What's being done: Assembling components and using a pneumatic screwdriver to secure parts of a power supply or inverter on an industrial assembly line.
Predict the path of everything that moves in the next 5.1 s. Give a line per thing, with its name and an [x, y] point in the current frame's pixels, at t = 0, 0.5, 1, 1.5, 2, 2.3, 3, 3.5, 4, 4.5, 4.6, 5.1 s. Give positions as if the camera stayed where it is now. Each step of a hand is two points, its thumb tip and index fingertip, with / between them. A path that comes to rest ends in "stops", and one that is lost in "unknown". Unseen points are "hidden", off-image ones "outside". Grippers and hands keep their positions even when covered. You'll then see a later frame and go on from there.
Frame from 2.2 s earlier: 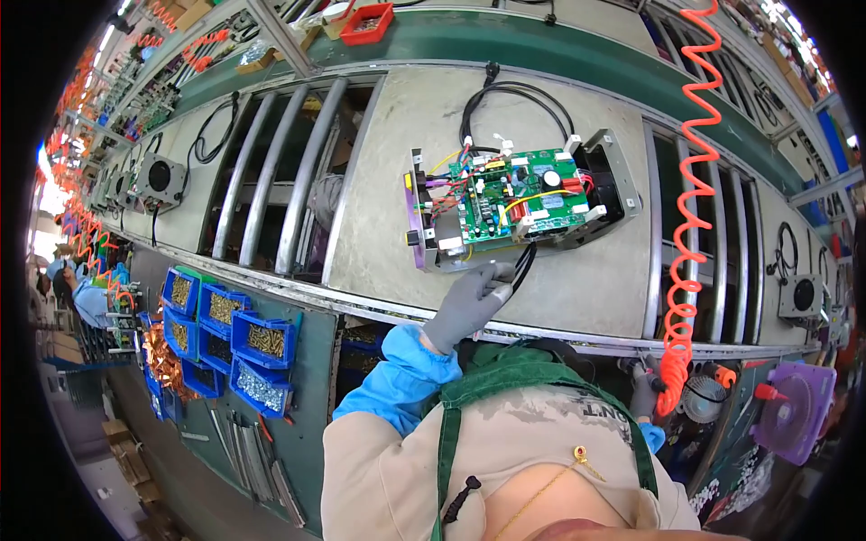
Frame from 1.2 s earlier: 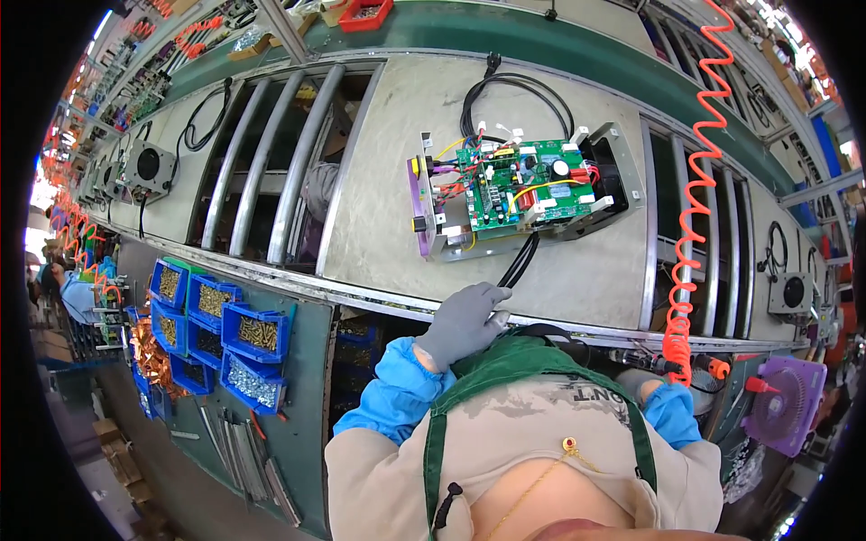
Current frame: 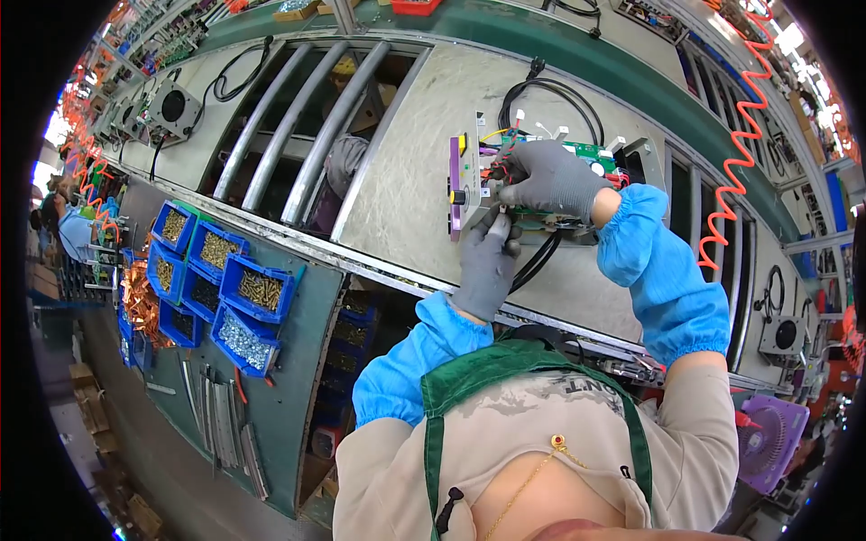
black sleeved cable with white connector: [536, 262] [536, 262] [536, 262] [536, 262] [536, 262] [536, 262] [541, 282] [549, 262] [554, 253] [573, 249] [584, 248] [583, 238]
left hand: [500, 216]/[506, 204] [510, 226]/[511, 217] [513, 226]/[524, 216] [516, 227]/[515, 216] [520, 233]/[522, 211] [518, 234]/[525, 213] [541, 274]/[542, 258] [540, 280]/[542, 258] [555, 256]/[551, 236] [564, 234]/[570, 236] [561, 218]/[556, 205] [541, 194]/[545, 176]
right hand: [505, 198]/[508, 170] [527, 192]/[541, 177] [518, 214]/[519, 206] [523, 198]/[529, 186] [527, 202]/[528, 190] [525, 206]/[516, 193] [550, 275]/[531, 245] [553, 268]/[548, 247] [555, 262]/[553, 239] [584, 244]/[580, 237] [596, 241]/[589, 234] [601, 230]/[592, 224]

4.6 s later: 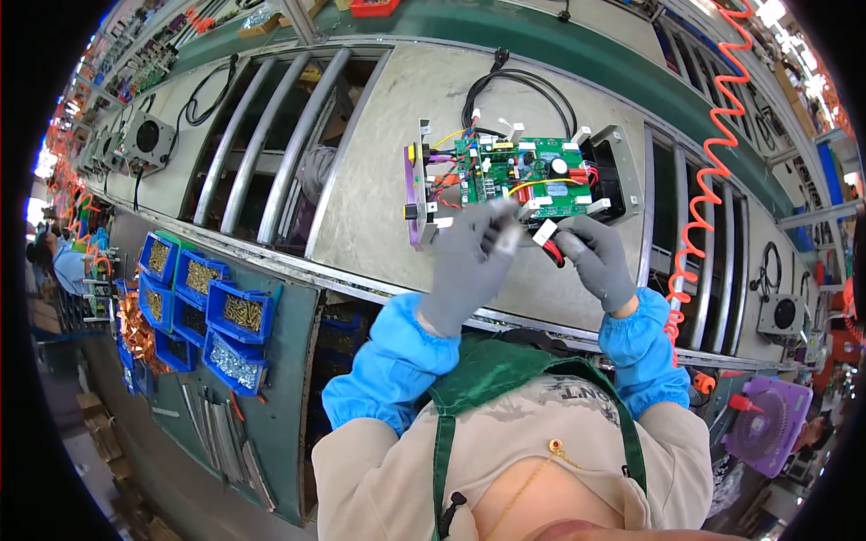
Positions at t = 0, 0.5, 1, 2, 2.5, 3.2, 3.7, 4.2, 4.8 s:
black sleeved cable with white connector: [551, 248] [549, 238] [517, 217] [521, 234] [527, 236] [528, 235] [497, 228] [499, 228] [503, 223]
left hand: [515, 222]/[511, 207] [496, 197]/[499, 177] [498, 184]/[490, 174] [516, 231]/[524, 218] [522, 233]/[528, 227] [524, 239]/[528, 229] [472, 168]/[493, 147] [511, 163]/[538, 161] [491, 167]/[504, 151]
right hand: [560, 241]/[553, 233] [564, 229]/[556, 223] [512, 196]/[528, 200] [528, 193]/[538, 193] [534, 194]/[546, 194] [529, 193]/[543, 195] [522, 195]/[522, 175] [522, 199]/[538, 185] [513, 195]/[518, 175]

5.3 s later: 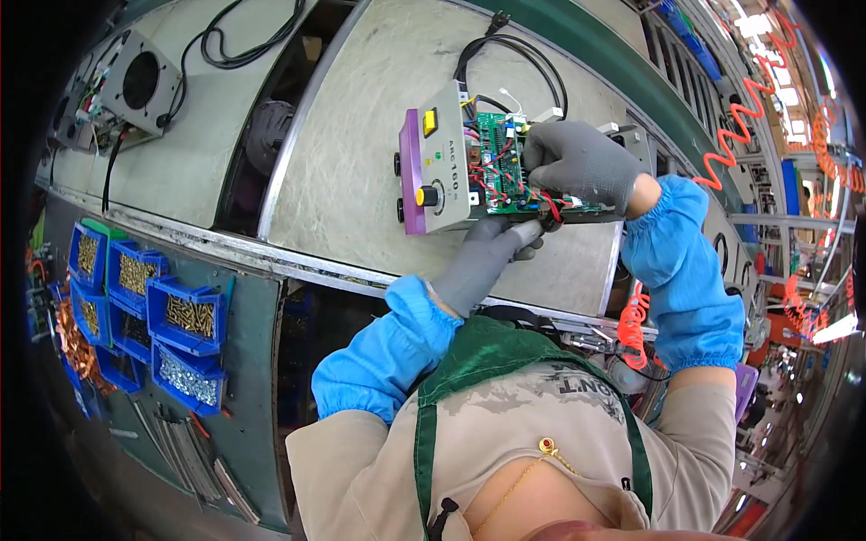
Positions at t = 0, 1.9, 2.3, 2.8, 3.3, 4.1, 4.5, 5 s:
pneumatic screwdriver: hidden hidden hidden hidden hidden [584, 332] [509, 323] [451, 320]
left hand: [536, 226]/[542, 217] [574, 151]/[586, 133] [542, 215]/[542, 214] [536, 202]/[527, 200] [515, 215]/[509, 211] [558, 341]/[560, 313] [475, 313]/[478, 294] [199, 310]/[194, 303]
right hand: [542, 180]/[543, 169] [555, 183]/[549, 171] [549, 172]/[555, 154] [553, 191]/[559, 181] [559, 248]/[555, 235] [597, 352]/[601, 326] [537, 345]/[501, 327] [476, 346]/[450, 324]

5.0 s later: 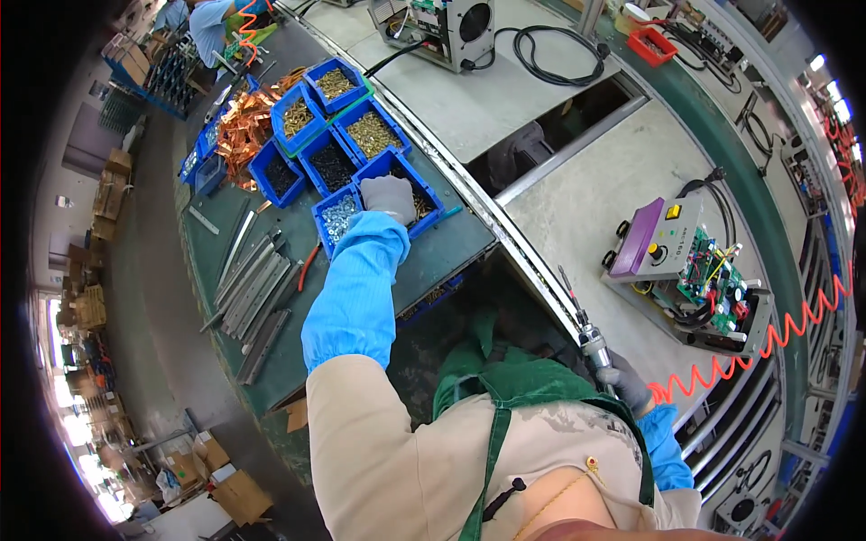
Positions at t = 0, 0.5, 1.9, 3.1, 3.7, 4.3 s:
pneumatic screwdriver: [595, 352] [602, 356] [595, 362] [553, 321] [585, 338] [611, 357]
long silver metal support bar: hidden hidden hidden [258, 305] [250, 214] [328, 220]
bunch of spare gray metal bars: hidden hidden hidden [248, 289] [249, 221] [323, 213]
brass screw: hidden hidden [550, 260] hidden [547, 236] [602, 257]
left hand: [401, 205]/[398, 199] [400, 194]/[401, 184] [547, 245]/[555, 242] [285, 292]/[274, 285] [272, 219]/[254, 210] [336, 240]/[328, 231]
right hand: [606, 376]/[585, 359] [612, 389]/[595, 361] [605, 403]/[587, 342] [566, 352]/[548, 330] [593, 370]/[579, 346] [619, 385]/[603, 367]

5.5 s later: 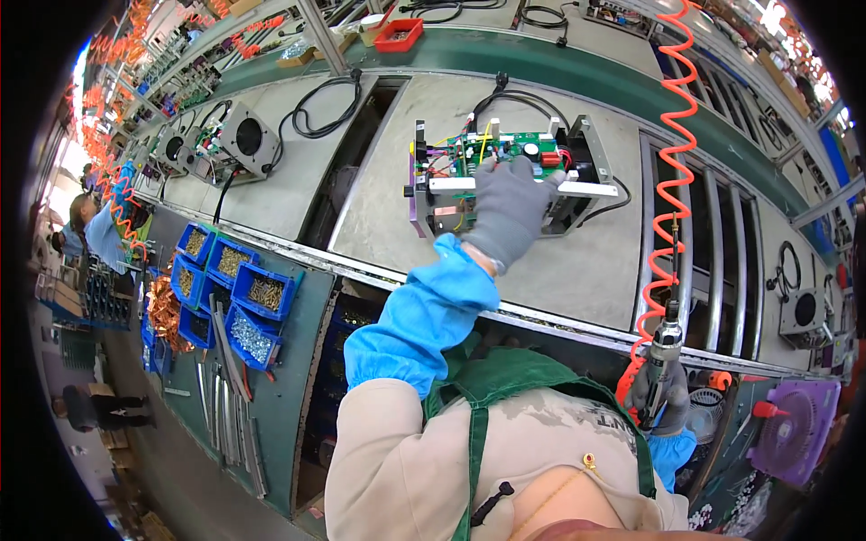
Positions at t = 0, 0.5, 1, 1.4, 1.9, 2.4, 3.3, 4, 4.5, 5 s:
pneumatic screwdriver: [663, 352] [643, 345] [607, 327] [602, 319] [597, 312] [601, 295] [600, 298] [596, 302] stops
brass screw: [675, 219] [645, 223] [593, 193] [585, 191] [577, 188] [575, 182] hidden hidden hidden hidden
left hand: [534, 191]/[559, 174] [518, 184]/[537, 165] [522, 185]/[534, 166] [521, 186]/[534, 167] [528, 186]/[537, 169] [522, 184]/[533, 167] [253, 340]/[246, 336] [485, 153]/[496, 129] [563, 170]/[576, 154] [565, 186]/[578, 166]
right hand: [675, 393]/[646, 352] [658, 377]/[630, 344] [624, 359]/[594, 331] [616, 346]/[589, 324] [601, 337]/[586, 316] [613, 321]/[608, 278] [610, 323]/[614, 282] [605, 326]/[608, 280] [595, 331]/[602, 279] [596, 331]/[600, 281]

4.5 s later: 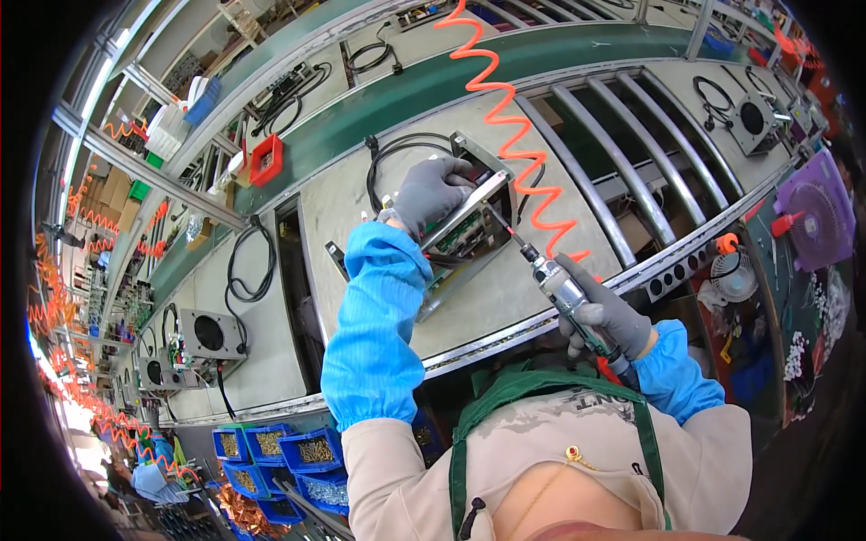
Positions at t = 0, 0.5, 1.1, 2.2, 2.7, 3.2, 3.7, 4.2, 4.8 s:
pneumatic screwdriver: [562, 291] [564, 294] [565, 289] [560, 313] [501, 350] [504, 355] [515, 363] [509, 359] [486, 363]
long silver metal support bar: [447, 226] [443, 230] [443, 232] [427, 237] stops
left hand: [464, 194]/[466, 169] [475, 209]/[474, 182] [477, 215]/[478, 183] [449, 288]/[420, 253] [320, 445]/[309, 438] [312, 440]/[308, 441] [375, 351]/[382, 342] [390, 336]/[397, 324] [332, 438]/[327, 434]
right hand: [582, 318]/[560, 262] [582, 319]/[561, 265] [581, 318]/[559, 260] [587, 326]/[544, 302] [522, 359]/[494, 332] [526, 373]/[494, 331] [545, 396]/[498, 339] [538, 394]/[493, 338] [516, 394]/[469, 341]

